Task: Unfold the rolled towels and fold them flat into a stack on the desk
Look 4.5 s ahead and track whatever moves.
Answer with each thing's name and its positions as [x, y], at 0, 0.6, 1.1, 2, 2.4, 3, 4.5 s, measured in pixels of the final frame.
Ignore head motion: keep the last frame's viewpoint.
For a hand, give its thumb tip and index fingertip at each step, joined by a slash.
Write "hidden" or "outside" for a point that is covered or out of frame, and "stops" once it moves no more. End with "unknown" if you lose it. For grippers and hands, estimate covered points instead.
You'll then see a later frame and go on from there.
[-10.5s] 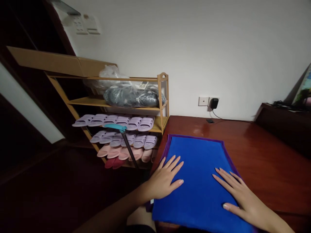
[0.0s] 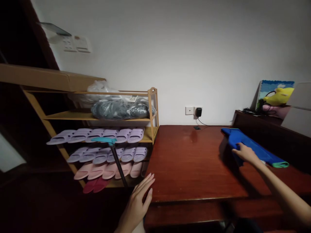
blue towel with white tag: [236, 144] [204, 169] [204, 172] [184, 171] [188, 174] [190, 175] [186, 180]
left hand: [150, 190]/[156, 179] [187, 200]/[195, 187] [201, 208]/[206, 191] [154, 180]/[163, 178] [168, 205]/[176, 184] [175, 165]/[173, 158] [170, 168]/[168, 157]
right hand: [233, 150]/[237, 146] [204, 205]/[200, 176] [246, 163]/[250, 157] [210, 183]/[204, 171] [217, 190]/[212, 184] [195, 214]/[189, 190] [169, 163]/[172, 161]

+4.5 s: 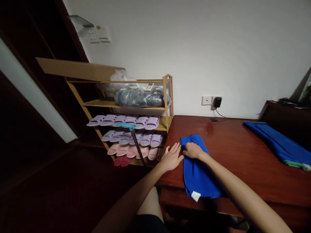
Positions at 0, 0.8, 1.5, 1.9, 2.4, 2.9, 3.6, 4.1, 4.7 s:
blue towel with white tag: [199, 170] [211, 165] [214, 166] [224, 166] [226, 167] [223, 168] [222, 168] [219, 165] [217, 167]
left hand: [184, 156]/[182, 146] [184, 155]/[185, 146] [189, 163]/[190, 150] unknown
right hand: [182, 151]/[186, 150] [227, 151]/[229, 153] [222, 155]/[223, 146] [240, 157]/[240, 147] [258, 156]/[256, 149] [274, 158]/[273, 153] [270, 150]/[276, 147] [254, 152]/[258, 145] [271, 152]/[271, 148]

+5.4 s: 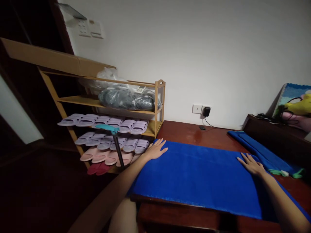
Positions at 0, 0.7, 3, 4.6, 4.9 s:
left hand: [168, 148]/[166, 141] [171, 179]/[177, 163] [178, 181]/[184, 166] [206, 139]/[204, 139] [202, 133]/[200, 131]
right hand: [239, 159]/[239, 154] [236, 193]/[231, 174] [271, 203]/[262, 189] unknown

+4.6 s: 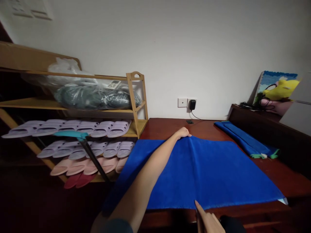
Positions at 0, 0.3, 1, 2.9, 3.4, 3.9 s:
blue towel with white tag: [193, 172] [192, 169] [195, 166] [184, 134] [183, 128] [178, 132]
left hand: [192, 134]/[190, 134] [187, 129]/[184, 127] [171, 125]/[173, 121] [147, 87]/[151, 85] [146, 86]/[147, 84] [145, 84]/[147, 82]

